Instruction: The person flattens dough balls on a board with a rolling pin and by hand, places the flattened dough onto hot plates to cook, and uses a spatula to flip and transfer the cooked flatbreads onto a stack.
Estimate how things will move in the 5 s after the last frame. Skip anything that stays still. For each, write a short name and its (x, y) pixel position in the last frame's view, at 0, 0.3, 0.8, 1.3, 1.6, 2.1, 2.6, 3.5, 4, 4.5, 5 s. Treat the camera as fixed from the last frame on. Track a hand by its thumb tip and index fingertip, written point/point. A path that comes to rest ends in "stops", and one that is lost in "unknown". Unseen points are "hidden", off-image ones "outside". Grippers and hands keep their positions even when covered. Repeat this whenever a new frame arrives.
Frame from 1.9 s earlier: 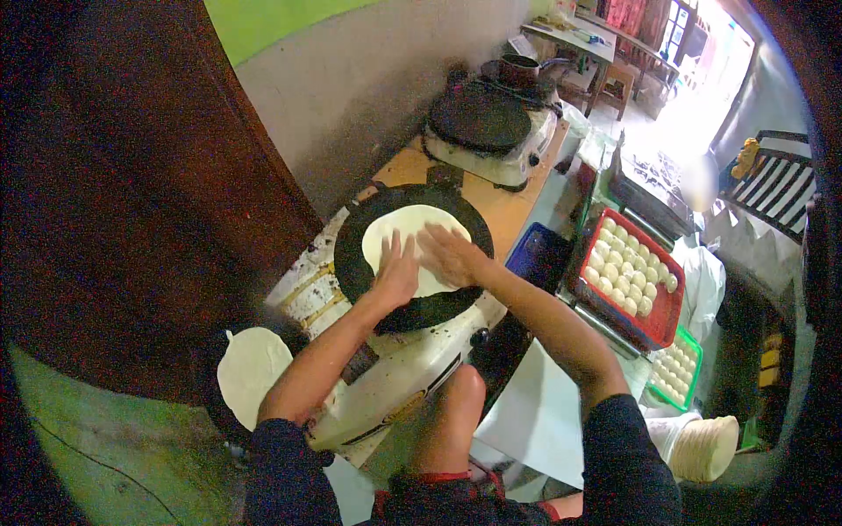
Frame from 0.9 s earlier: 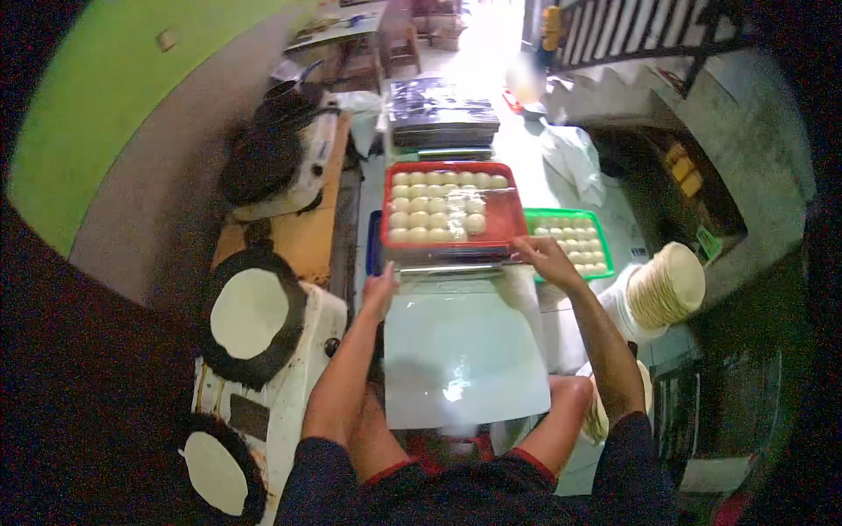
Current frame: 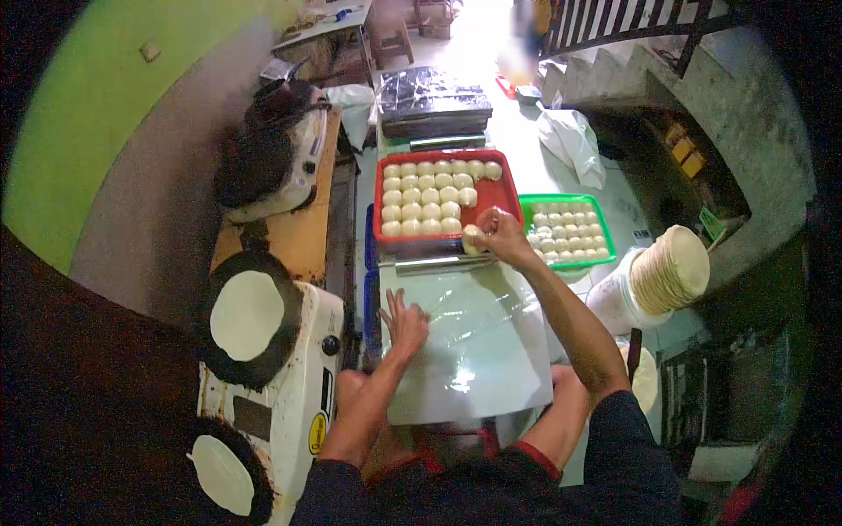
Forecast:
piece of pale dough: (474, 239) (460, 345) (452, 346) (461, 348) (461, 348) (448, 341) (454, 338) (464, 338) (461, 338) (458, 354) (466, 347)
steel rolling pin: (445, 263) (445, 263) (445, 263) (445, 263) (444, 261) (448, 319) (453, 337) (462, 334) (453, 327) (479, 343) (467, 297)
clear plastic sheet: (467, 322) (456, 264) (493, 288) (485, 354) (465, 359) (451, 360) (456, 358) (466, 358) (464, 354) (465, 358) (462, 349)
left hand: (426, 317)/(418, 315) (422, 265)/(412, 261) (440, 294)/(429, 290) (440, 390)/(434, 386) (446, 412)/(450, 404) (441, 416)/(450, 409) (441, 413)/(448, 411) (441, 414)/(446, 412) (439, 418)/(446, 410) (442, 418)/(447, 411) (458, 401)/(458, 389)
right hand: (471, 237)/(480, 225) (462, 338)/(451, 321) (425, 341)/(442, 305) (545, 301)/(542, 296) (449, 276)/(437, 249) (438, 337)/(428, 314) (439, 355)/(433, 331) (444, 343)/(446, 323) (443, 333)/(441, 293) (463, 359)/(453, 337) (446, 304)/(440, 281)

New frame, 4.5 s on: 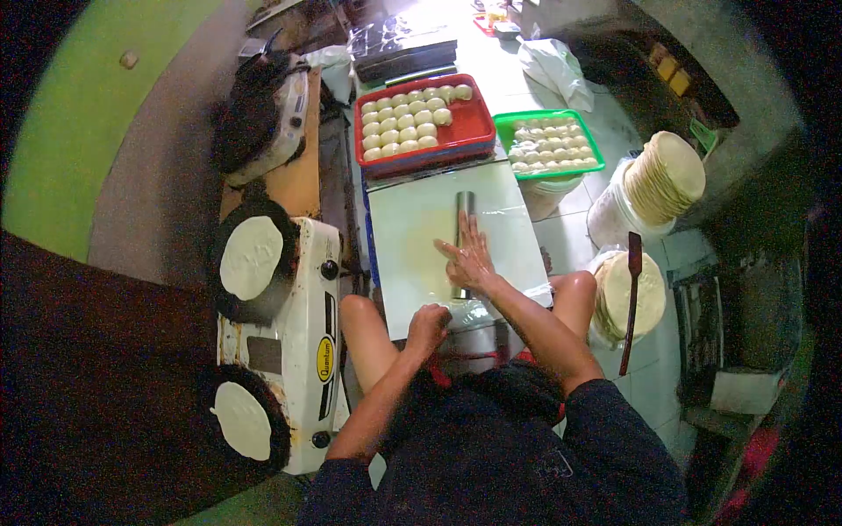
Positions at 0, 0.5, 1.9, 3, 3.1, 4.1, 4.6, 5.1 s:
round pale flatbread: (242, 421) (242, 421) (242, 421) (239, 426) (247, 421) (231, 399) (653, 253) (646, 294)
steel rolling pin: (464, 245) (447, 204) (439, 179) stops
long dark spatula: (633, 300) (633, 300) (269, 437) (265, 390) (266, 378) (268, 386) (662, 328) (644, 347)
left hand: (440, 328)/(445, 320) (452, 306)/(451, 294) (352, 401)/(348, 390) (237, 432)/(224, 421) (242, 428)/(221, 421) (190, 424)/(186, 421) (580, 275)/(583, 275) (642, 294)/(630, 299)
right hand: (452, 261)/(438, 241) (430, 213)/(420, 191) (329, 413)/(313, 412) (297, 361)/(281, 366) (301, 355)/(285, 357) (286, 389)/(270, 384) (664, 350)/(667, 335) (651, 359)/(651, 353)

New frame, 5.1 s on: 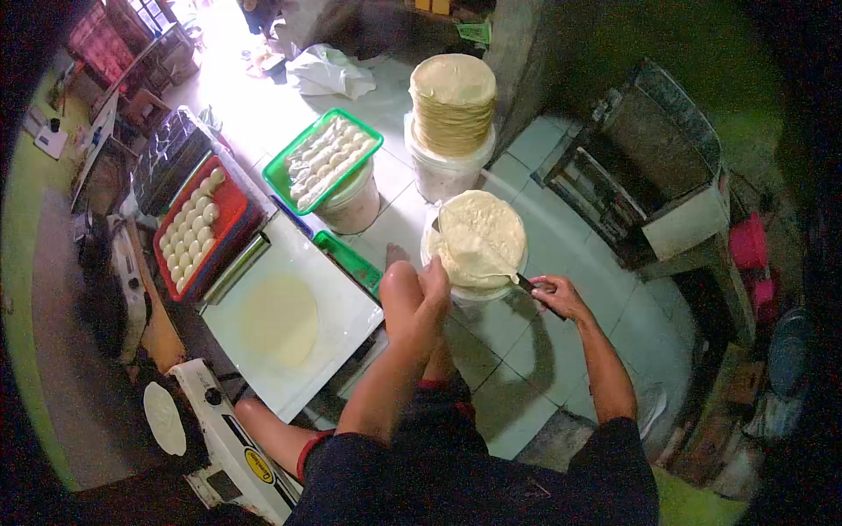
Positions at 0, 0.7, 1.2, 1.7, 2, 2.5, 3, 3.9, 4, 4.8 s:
piece of pale dough: (279, 320) (279, 320) (279, 320) (279, 320) (284, 320) (287, 323) (271, 435) outside outside outside
long dark spatula: (521, 281) (478, 248) (501, 222) stops
clear plastic sheet: (286, 325) (286, 325) (292, 318) (201, 237) (202, 225) (202, 225) (202, 225) hidden hidden hidden
left hand: (441, 260)/(437, 271) (436, 305)/(420, 274) (277, 345)/(267, 336) (164, 270)/(151, 258) (242, 322)/(229, 314) (248, 325)/(258, 325) (248, 451)/(264, 448) outside outside outside
right hand: (534, 291)/(531, 284) (511, 290)/(518, 281) (404, 277)/(402, 267) (243, 296)/(246, 296) (251, 305)/(243, 305) (252, 300)/(255, 301) (225, 447)/(218, 450) outside outside (232, 509)/(234, 504)

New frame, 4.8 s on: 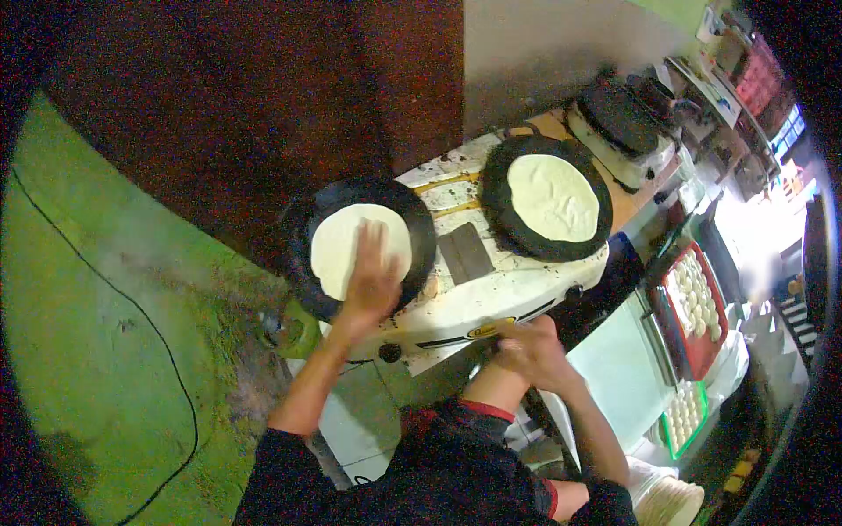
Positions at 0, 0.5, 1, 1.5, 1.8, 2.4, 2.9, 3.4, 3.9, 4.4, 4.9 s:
piece of pale dough: (701, 329) (701, 329) (700, 329) (694, 358) (609, 395) (611, 396) (614, 396) (612, 397) (617, 390) stops
steel rolling pin: (659, 348) (659, 348) (659, 348) (659, 348) (659, 348) (659, 348) (659, 346) (617, 384) (630, 375) (624, 393) (628, 386)
clear plastic sheet: hidden (692, 315) (642, 372) (619, 393) (687, 361) (666, 402) (606, 408) stops
left hand: (397, 258)/(380, 225) (658, 285)/(639, 264) (618, 342)/(607, 306) (631, 346)/(630, 346) (699, 347)/(696, 346) (669, 385)/(672, 384) (567, 413)/(571, 411) (560, 429)/(566, 423) (561, 426)/(567, 425) (561, 424)/(564, 423) (550, 427)/(567, 423)
right hand: (502, 346)/(495, 333) (661, 420)/(660, 411) (704, 334)/(702, 336) (694, 360)/(701, 349) (617, 392)/(626, 380) (598, 399)/(618, 388) (665, 368)/(675, 354) (615, 390)/(635, 374) (632, 374)/(647, 366) (626, 389)/(643, 380) (641, 381)/(642, 380)

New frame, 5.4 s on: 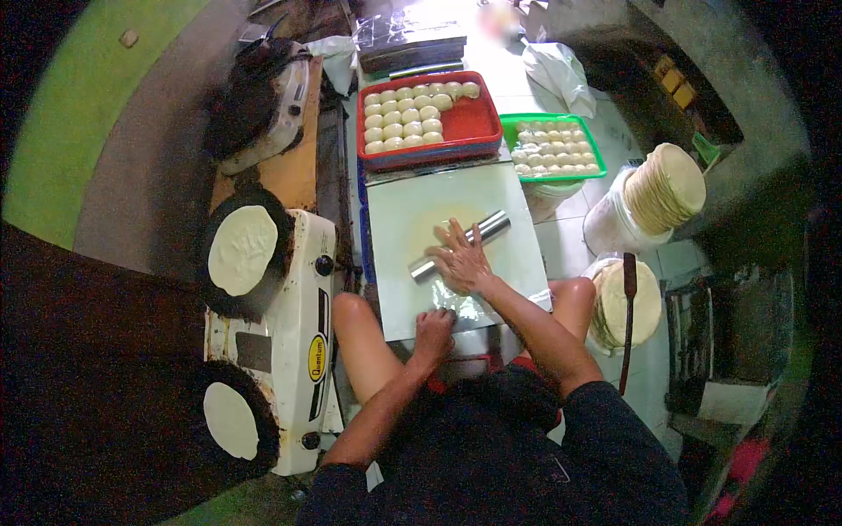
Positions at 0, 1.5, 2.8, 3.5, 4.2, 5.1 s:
round pale flatbread: (243, 250) (243, 250) (204, 261) (214, 265) (232, 253) (307, 205)
steel rolling pin: (459, 246) (446, 174) stops
long dark spatula: (629, 320) (632, 307) (236, 235) (322, 251) (327, 250) (383, 219)
left hand: (446, 334)/(450, 320) (459, 263)/(447, 233) (336, 338)/(328, 327) (296, 318)/(283, 304) (240, 232)/(230, 251) (352, 310)/(355, 301)
right hand: (437, 264)/(430, 249) (623, 350)/(640, 339) (243, 234)/(241, 231) (367, 261)/(356, 251) (363, 269)/(355, 256) (390, 240)/(374, 218)

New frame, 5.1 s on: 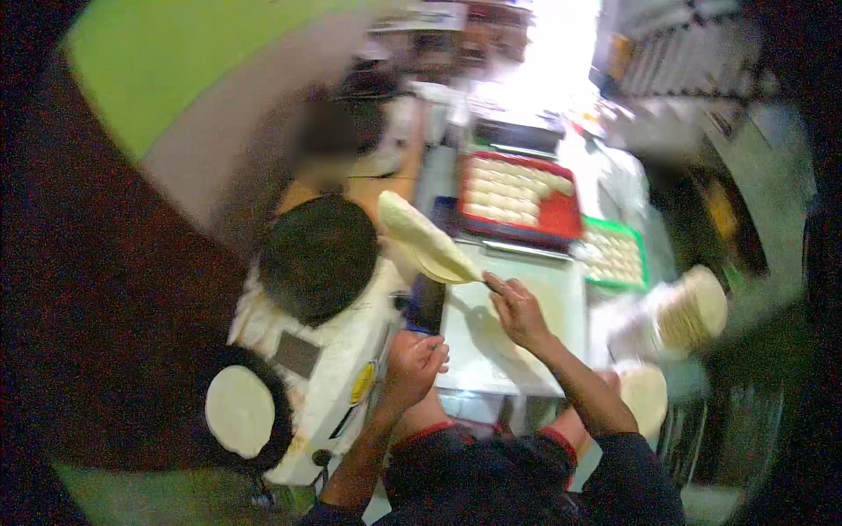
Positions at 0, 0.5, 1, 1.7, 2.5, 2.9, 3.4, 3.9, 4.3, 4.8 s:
round pale flatbread: (425, 241) (678, 389) (645, 401) (637, 396) (637, 396) (637, 396) (637, 396) (637, 396) hidden hidden
piece of pale dough: (529, 313) (529, 313) (529, 313) (529, 313) (529, 313) (519, 324) (523, 329) (515, 364) (327, 223) (315, 258)
long dark spatula: (482, 277) (660, 432) (635, 440) (635, 405) (646, 394) (646, 394) (646, 394) (646, 394) hidden hidden
clear plastic sheet: (522, 327) (522, 327) (522, 327) (522, 327) (542, 209) (522, 196) stops
left hand: (443, 348)/(441, 342) (641, 378)/(639, 390) (626, 399)/(617, 400) (591, 390)/(600, 369) (554, 184)/(554, 170) (503, 291)/(501, 276) (508, 292)/(504, 301) (496, 353)/(497, 366) (298, 229)/(297, 222) (313, 266)/(307, 251)
right hand: (495, 298)/(488, 274) (668, 444)/(676, 431) (642, 447)/(651, 439) (638, 437)/(648, 440) (553, 294)/(551, 292) (511, 286)/(508, 273) (532, 297)/(514, 289) (537, 333)/(500, 318) (352, 210)/(331, 186) (322, 258)/(310, 249)

